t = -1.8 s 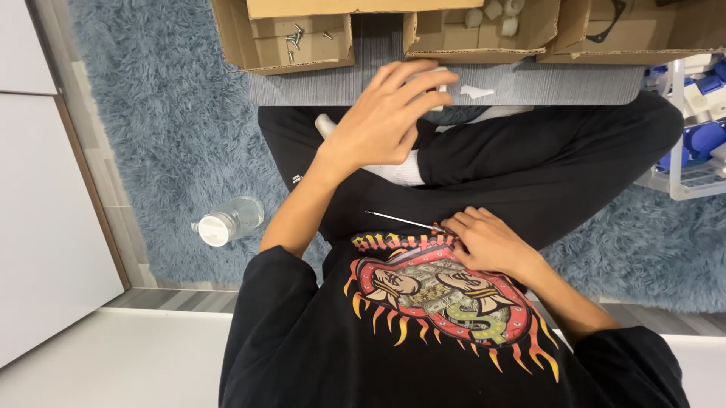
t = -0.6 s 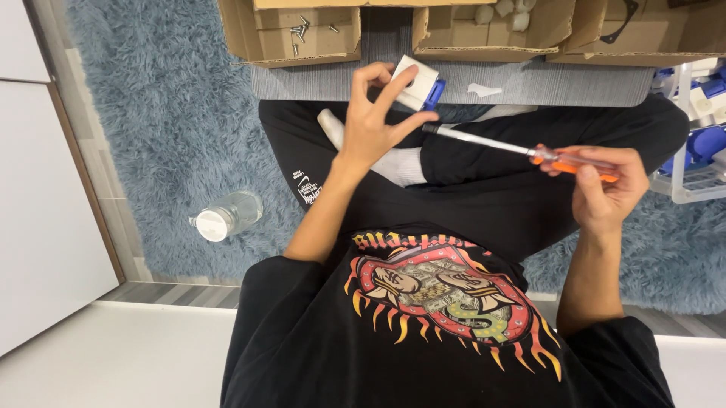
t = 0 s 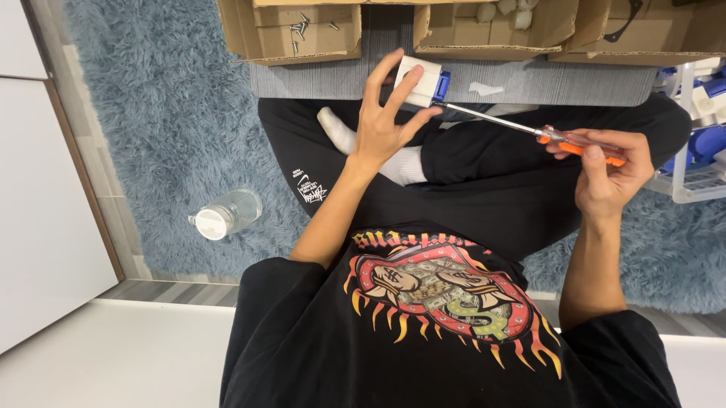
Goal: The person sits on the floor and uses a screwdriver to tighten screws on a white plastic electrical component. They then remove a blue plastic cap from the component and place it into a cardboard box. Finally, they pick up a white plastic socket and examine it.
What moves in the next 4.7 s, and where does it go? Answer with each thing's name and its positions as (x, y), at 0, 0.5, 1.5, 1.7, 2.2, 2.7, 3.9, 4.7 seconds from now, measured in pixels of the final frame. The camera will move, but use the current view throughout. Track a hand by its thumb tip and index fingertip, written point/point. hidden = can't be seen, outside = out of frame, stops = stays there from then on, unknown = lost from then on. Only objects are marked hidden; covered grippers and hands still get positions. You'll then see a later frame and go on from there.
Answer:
right hand: (589, 143)/(593, 136) (597, 133)/(587, 137) (568, 149)/(584, 137) (588, 136)/(577, 117) (575, 143)/(586, 135) (581, 128)/(575, 130) (570, 148)/(583, 136) (575, 140)/(585, 133)

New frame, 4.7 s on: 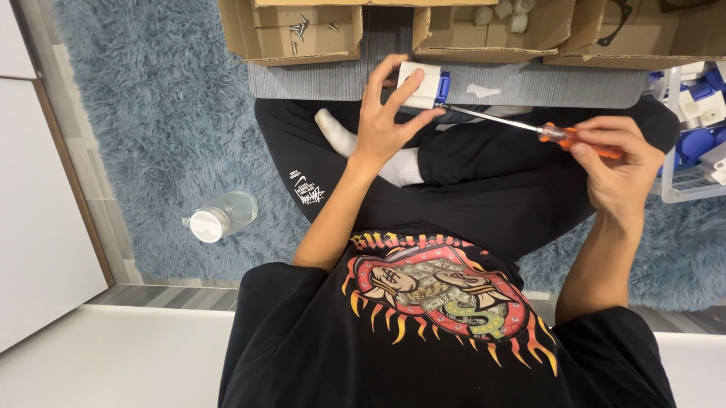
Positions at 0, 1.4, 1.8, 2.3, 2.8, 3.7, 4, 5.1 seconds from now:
orange-handled screwdriver: (538, 130) (536, 135) (541, 133) (538, 133) (535, 135) (537, 141) (515, 143) (557, 127)
small metal screw: (439, 105) (440, 106) (441, 106) (441, 106) (440, 105) (439, 109) (424, 123) (384, 77)
left hand: (441, 107)/(421, 75) (442, 107)/(422, 75) (443, 107)/(421, 75) (443, 107)/(422, 75) (442, 107)/(422, 74) (425, 126)/(416, 95) (416, 123)/(424, 116) (384, 79)/(378, 69)
right hand: (572, 141)/(582, 134) (588, 130)/(574, 135) (572, 154)/(587, 148) (578, 139)/(580, 134) (584, 133)/(572, 135) (573, 167)/(583, 167) (553, 166)/(560, 167) (611, 152)/(600, 138)

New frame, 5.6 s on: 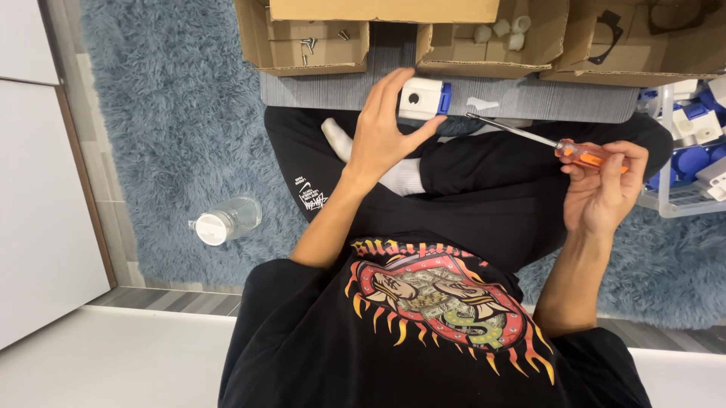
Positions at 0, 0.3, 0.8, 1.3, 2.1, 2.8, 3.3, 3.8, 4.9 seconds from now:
orange-handled screwdriver: (551, 144) (544, 143) (534, 136) (530, 133) (522, 139) stops
left hand: (442, 118)/(412, 74) (428, 115)/(416, 90) (432, 114)/(421, 96) stops
right hand: (619, 154)/(612, 150) (613, 152)/(609, 147) (599, 143)/(601, 137) (596, 130)/(591, 130) (586, 128)/(558, 144) (574, 141)/(561, 131) (557, 150)/(569, 142) (562, 143)/(566, 138) (577, 133)/(553, 142)

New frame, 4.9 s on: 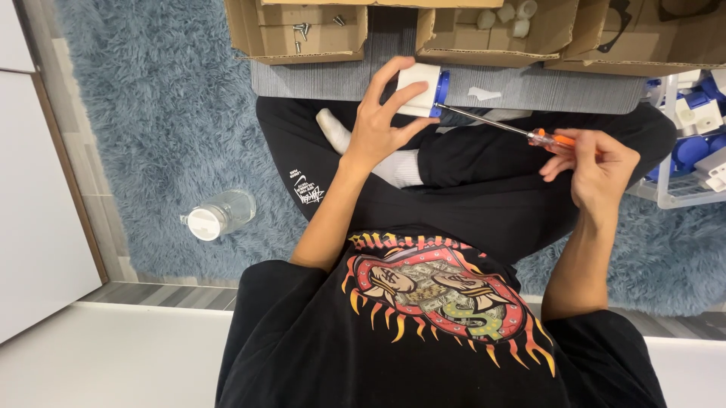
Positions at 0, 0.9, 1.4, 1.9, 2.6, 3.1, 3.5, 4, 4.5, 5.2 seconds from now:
orange-handled screwdriver: (526, 134) (530, 132) (528, 135) (531, 132) (532, 133) (532, 137) (534, 137) (523, 143) (502, 146) (556, 128)
small metal screw: (438, 105) (438, 105) (438, 105) (439, 107) (439, 107) (439, 106) (438, 106) (428, 109) (418, 119) (294, 19)
left hand: (438, 115)/(426, 87) (438, 114)/(426, 88) (438, 114)/(426, 88) (438, 115)/(425, 89) (438, 114)/(425, 88) (438, 114)/(425, 88) (439, 116)/(425, 89) (409, 127)/(412, 91) (403, 112)/(421, 100) (304, 16)/(297, 4)
right hand: (582, 126)/(556, 135) (571, 134)/(570, 132) (579, 123)/(555, 135) (559, 152)/(575, 129) (559, 157)/(573, 128) (564, 148)/(571, 139) (559, 158)/(571, 157) (549, 169)/(561, 167) (527, 167)/(538, 164) (602, 149)/(604, 140)

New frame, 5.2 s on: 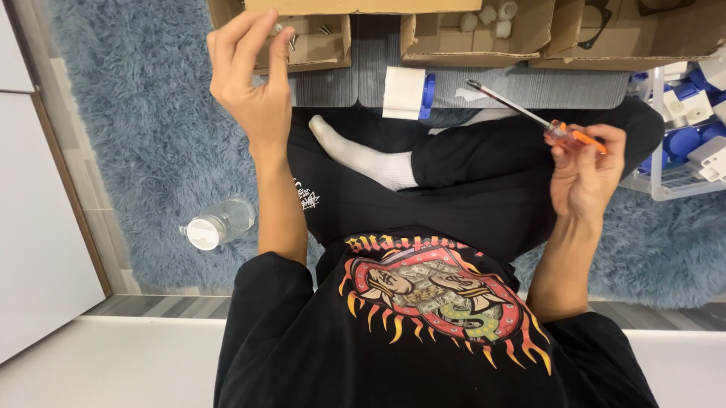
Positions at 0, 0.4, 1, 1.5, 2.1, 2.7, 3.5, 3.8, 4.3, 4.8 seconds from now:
orange-handled screwdriver: (544, 124) (548, 128) (535, 132) (526, 134) (524, 132) (519, 133) stops
left hand: (284, 25)/(275, 14) (416, 108)/(390, 66) (424, 116)/(389, 79) (422, 113)/(390, 104) (419, 112)/(422, 99) (419, 110)/(430, 96) (416, 111)/(432, 97) stops
right hand: (590, 143)/(592, 134) (609, 137)/(608, 134) (600, 139)/(598, 138) (589, 140)/(593, 138) (585, 138)/(591, 133) (570, 131)/(558, 139) (544, 156)/(561, 136) (558, 131)/(571, 132) (570, 122)/(547, 131) (550, 144)/(569, 132)

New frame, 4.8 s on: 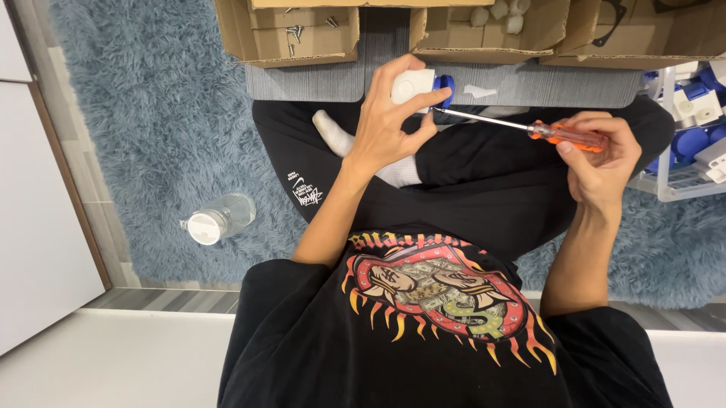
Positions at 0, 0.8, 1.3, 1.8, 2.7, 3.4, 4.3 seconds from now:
right hand: (560, 142)/(580, 130) (584, 130)/(560, 122) (570, 133)/(580, 125) (569, 131)/(570, 120) (588, 122)/(569, 122) (581, 117)/(563, 125) (574, 142)/(578, 130)

